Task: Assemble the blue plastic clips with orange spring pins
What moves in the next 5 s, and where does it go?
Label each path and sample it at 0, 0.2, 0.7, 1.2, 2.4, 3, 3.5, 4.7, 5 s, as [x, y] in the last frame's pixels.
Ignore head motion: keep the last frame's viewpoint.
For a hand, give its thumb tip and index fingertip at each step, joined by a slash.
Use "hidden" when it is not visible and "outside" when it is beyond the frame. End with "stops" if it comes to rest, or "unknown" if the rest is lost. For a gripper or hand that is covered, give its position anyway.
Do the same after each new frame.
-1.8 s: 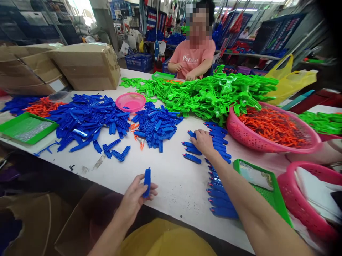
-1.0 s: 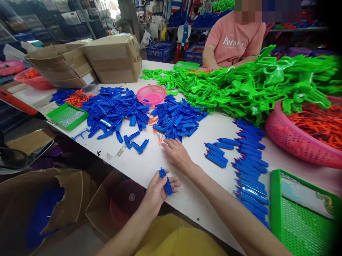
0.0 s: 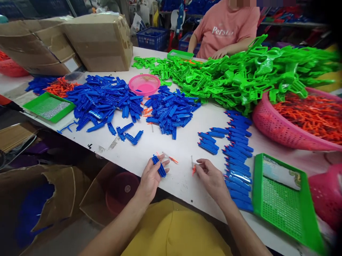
blue plastic clip shell: [159, 166] [167, 173] [182, 176] [180, 181] [182, 170] [173, 178] [176, 177] [184, 178] [183, 178]
orange spring pin: [193, 166] [194, 167] [196, 173] [194, 171] [182, 170] [169, 175] [171, 173] [180, 175] hidden
blue plastic clip cover: hidden hidden hidden hidden hidden hidden [192, 158] [187, 178] [185, 178]
left hand: [162, 160]/[161, 157] [166, 163]/[169, 163] [174, 162]/[182, 166] [178, 169]/[180, 169] [188, 170]/[189, 168] [169, 170]/[171, 167] [169, 166]/[175, 164] [173, 164]/[183, 167] [175, 164]/[185, 167]
right hand: [197, 165]/[196, 163] [203, 169]/[196, 165] [199, 174]/[197, 173] [200, 174]/[199, 175] [187, 177]/[185, 178] [174, 142]/[176, 138] [197, 160]/[197, 159] [187, 181]/[186, 176] [186, 181]/[185, 176]

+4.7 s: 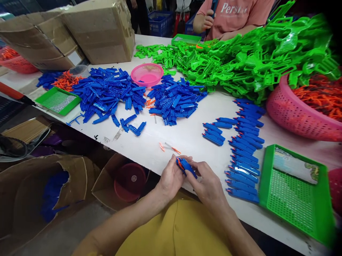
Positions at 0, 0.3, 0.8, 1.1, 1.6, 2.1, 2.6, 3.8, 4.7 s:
blue plastic clip shell: [184, 168] [184, 167] [185, 167] [190, 168] [189, 166] [207, 145] [212, 144] stops
blue plastic clip cover: [188, 168] [186, 168] [187, 169] [191, 168] [190, 166] [207, 145] [212, 144] stops
blue plastic clip shell: hidden hidden hidden hidden [139, 129] [139, 129] [139, 126] [171, 163] [173, 170]
orange spring pin: [173, 149] [173, 149] [173, 149] [173, 149] [173, 149] [173, 149] [171, 149] [191, 170] [192, 169]
left hand: [174, 154]/[185, 157] [176, 154]/[186, 157] [186, 161]/[187, 158] [188, 166]/[190, 159] [187, 164]/[183, 167] [141, 144]/[144, 140] [139, 125]/[140, 121] [169, 153]/[173, 156] [169, 160]/[171, 158]
right hand: [188, 171]/[187, 165] [187, 171]/[186, 166] [186, 171]/[184, 166] [190, 171]/[190, 169] [190, 172]/[190, 167] [209, 147]/[212, 142] [176, 151]/[175, 153] [199, 168]/[192, 169] [198, 172]/[195, 168]

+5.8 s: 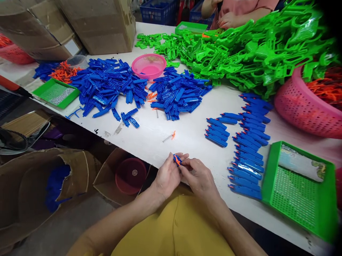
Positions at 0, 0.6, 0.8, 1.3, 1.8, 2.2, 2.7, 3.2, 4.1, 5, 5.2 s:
blue plastic clip shell: [177, 160] [176, 159] [178, 163] [175, 164] [174, 165] [167, 162] [179, 163] [182, 162] [185, 162] [185, 162] [201, 152]
orange spring pin: [178, 161] [176, 159] [174, 160] [172, 161] [171, 161] [165, 160] [175, 160] [178, 159] hidden hidden hidden
blue plastic clip cover: hidden hidden hidden hidden [183, 144] [184, 152] [195, 158] [187, 163] [186, 162] [185, 161] [201, 152]
left hand: [171, 153]/[182, 155] [184, 158]/[183, 156] [178, 157]/[178, 155] [175, 159]/[175, 156] [175, 158]/[175, 155] [168, 157]/[167, 153] [171, 151]/[176, 152] [171, 150]/[183, 152] [187, 157]/[187, 152] [187, 159]/[184, 155] [164, 148]/[165, 142]
right hand: [183, 166]/[181, 167] [182, 165]/[180, 167] [186, 148]/[183, 150] [177, 127]/[174, 123] [190, 143]/[189, 143] [190, 156]/[188, 154] [195, 159]/[197, 157] [187, 166]/[187, 163] [187, 167]/[186, 161] [188, 167]/[188, 159] [201, 158]/[202, 151]

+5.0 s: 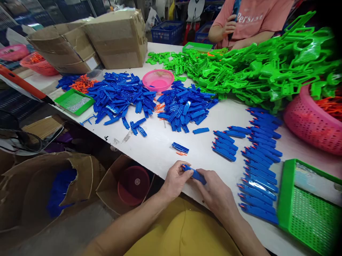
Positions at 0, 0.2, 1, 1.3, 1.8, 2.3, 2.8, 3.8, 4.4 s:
blue plastic clip shell: [194, 174] [210, 166] [221, 160] stops
blue plastic clip cover: [194, 174] [210, 166] [221, 160] stops
blue plastic clip shell: [142, 131] [142, 131] [165, 159] [164, 157] [164, 157] [166, 154] [181, 163] [185, 165] [187, 166]
orange spring pin: [179, 153] [179, 153] [190, 168] [204, 171] [196, 171] [196, 175] [204, 169] [186, 163] [188, 163]
left hand: [195, 171]/[192, 167] [172, 158]/[172, 152] [157, 162]/[168, 154] [160, 159]/[163, 148] [159, 158]/[162, 155] [162, 156]/[160, 151] [179, 160]/[175, 156] [182, 155]/[188, 157] [188, 157]/[189, 156]
right hand: [196, 180]/[196, 171] [209, 171]/[211, 164] [201, 171]/[193, 170] [212, 172]/[209, 168] [203, 174]/[202, 175] [202, 178]/[201, 177] [206, 174]/[206, 174] [190, 169]/[188, 169] [191, 169]/[189, 169]

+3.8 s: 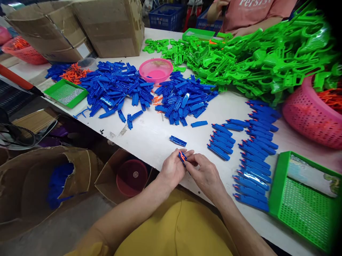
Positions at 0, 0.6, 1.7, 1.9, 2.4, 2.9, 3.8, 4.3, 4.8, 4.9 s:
blue plastic clip shell: [182, 158] [184, 159] [183, 161] [173, 162] [166, 161] [176, 160] [184, 161] [190, 162] stops
orange spring pin: [183, 156] [185, 157] [179, 158] [171, 161] [162, 159] [171, 158] hidden hidden hidden hidden
blue plastic clip cover: [178, 141] [178, 141] [178, 141] [178, 141] [183, 152] [191, 154] [187, 162] [190, 162] stops
left hand: [179, 149]/[185, 150] [185, 150]/[186, 149] [181, 152]/[181, 148] [173, 153]/[175, 153] [164, 154]/[165, 152] [167, 149]/[174, 150] [185, 155]/[187, 152] [187, 160]/[188, 154] [191, 163]/[187, 165] [191, 162]/[186, 163]
right hand: [187, 162]/[185, 162] [188, 162]/[186, 163] [184, 164]/[181, 161] [180, 160]/[176, 158] [187, 153]/[186, 152] [189, 156]/[190, 154] [184, 163]/[182, 156] [190, 168]/[189, 162] [195, 169]/[193, 169] [193, 170]/[192, 165]

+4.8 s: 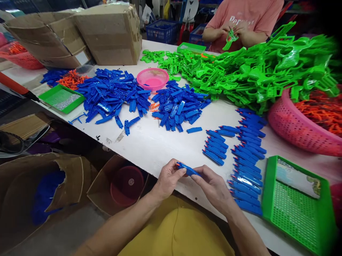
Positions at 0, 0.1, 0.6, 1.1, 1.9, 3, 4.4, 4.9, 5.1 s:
blue plastic clip shell: [188, 170] [187, 170] [210, 162] [217, 167] hidden hidden hidden hidden hidden
blue plastic clip cover: [188, 170] [187, 170] [210, 162] [217, 167] hidden hidden hidden hidden hidden
blue plastic clip half: hidden hidden hidden hidden [159, 151] [159, 151] [159, 151] [169, 151] [174, 148]
blue plastic clip shell: [134, 121] [134, 121] [134, 121] [136, 127] [134, 134] [133, 136] [128, 136] stops
bunch of orange spring pins: hidden hidden [154, 109] [154, 109] [154, 109] [154, 109] [151, 140] [158, 149] [160, 150]
left hand: [188, 169]/[184, 171] [188, 168]/[183, 170] [140, 139]/[140, 131] [134, 134]/[136, 126] [134, 139]/[135, 134] [132, 139]/[135, 133] [153, 158]/[158, 149] [153, 141]/[157, 132] [156, 149]/[159, 140]
right hand: [192, 175]/[190, 175] [190, 176]/[189, 171] [208, 164]/[208, 155] [173, 140]/[174, 131] [157, 125]/[156, 123] [148, 100]/[151, 95] [151, 132]/[147, 133] [173, 161]/[167, 165] [177, 154]/[172, 152]

